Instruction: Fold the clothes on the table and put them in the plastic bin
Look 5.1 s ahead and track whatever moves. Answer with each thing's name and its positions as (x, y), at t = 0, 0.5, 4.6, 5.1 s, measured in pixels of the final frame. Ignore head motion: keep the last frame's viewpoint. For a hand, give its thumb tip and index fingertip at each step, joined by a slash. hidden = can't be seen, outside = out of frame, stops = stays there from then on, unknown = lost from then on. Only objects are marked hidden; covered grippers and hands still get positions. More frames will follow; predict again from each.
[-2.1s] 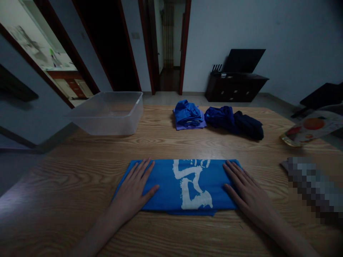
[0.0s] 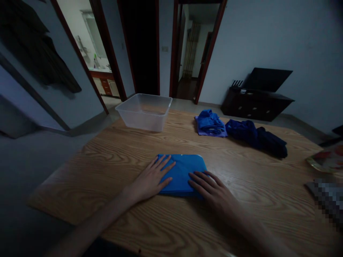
light blue T-shirt with white print: (182, 174) (201, 187) (155, 120) (155, 120)
left hand: (173, 180)/(177, 164) (200, 212)/(204, 189) (178, 123)/(177, 126) (158, 136)/(161, 130)
right hand: (205, 192)/(190, 182) (215, 165)/(212, 160) (270, 161)/(263, 153) (275, 144)/(281, 142)

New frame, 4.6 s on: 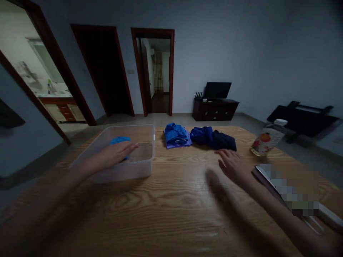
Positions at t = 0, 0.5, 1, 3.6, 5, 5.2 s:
dark navy garment: (224, 141) (223, 140) (216, 174) (163, 212) (173, 201) (171, 203)
left hand: (134, 145)/(137, 148) (114, 164)/(119, 156) (175, 185)/(174, 174) (137, 211)/(143, 193) (137, 255)/(146, 226) (146, 256)/(153, 226)
right hand: (222, 160)/(216, 154) (225, 143)/(229, 140) (230, 172)/(223, 175) (230, 171)/(233, 157) (234, 157)/(232, 159) unknown

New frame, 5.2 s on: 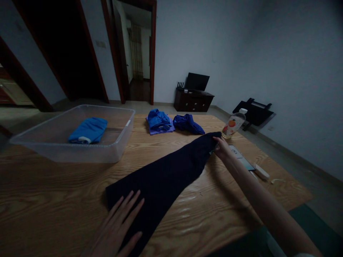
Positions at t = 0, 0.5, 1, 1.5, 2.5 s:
dark navy garment: (157, 182) (154, 189) (156, 187) (152, 193) (155, 184)
left hand: (134, 229)/(141, 203) (134, 180)/(147, 183) (133, 188)/(132, 176) (133, 198)/(143, 182) (142, 166)/(144, 164)

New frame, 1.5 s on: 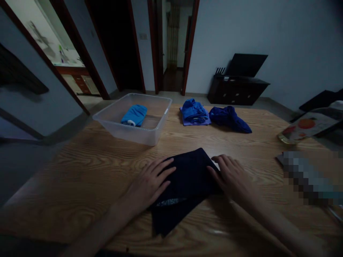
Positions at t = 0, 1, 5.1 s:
dark navy garment: (185, 182) (192, 176) (151, 118)
left hand: (168, 181)/(177, 170) (179, 155)/(178, 153) unknown
right hand: (207, 169)/(208, 165) (182, 203)/(179, 203) (249, 107)/(253, 105)

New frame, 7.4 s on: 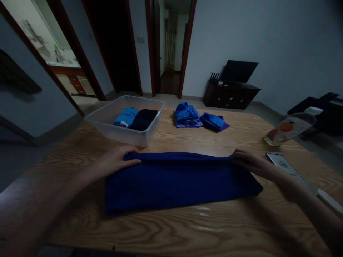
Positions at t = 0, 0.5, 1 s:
royal blue polo shirt: (181, 181) (189, 181) (200, 168)
left hand: (143, 160)/(142, 155) (143, 178)/(147, 160) (134, 147)/(137, 150)

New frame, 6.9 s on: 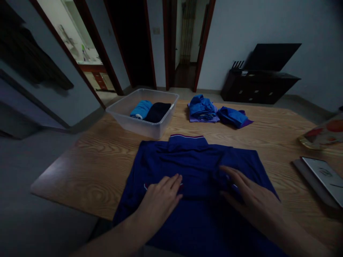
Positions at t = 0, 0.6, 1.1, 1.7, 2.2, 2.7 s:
left hand: (178, 195)/(183, 178) (149, 152)/(147, 151) (150, 151)/(146, 147) (184, 147)/(184, 145) (184, 132)/(184, 132) (181, 147)/(177, 144)
right hand: (227, 191)/(223, 169) (235, 164)/(239, 166) (246, 163)/(247, 158) (213, 145)/(207, 145) (216, 134)/(212, 136) (219, 143)/(214, 143)

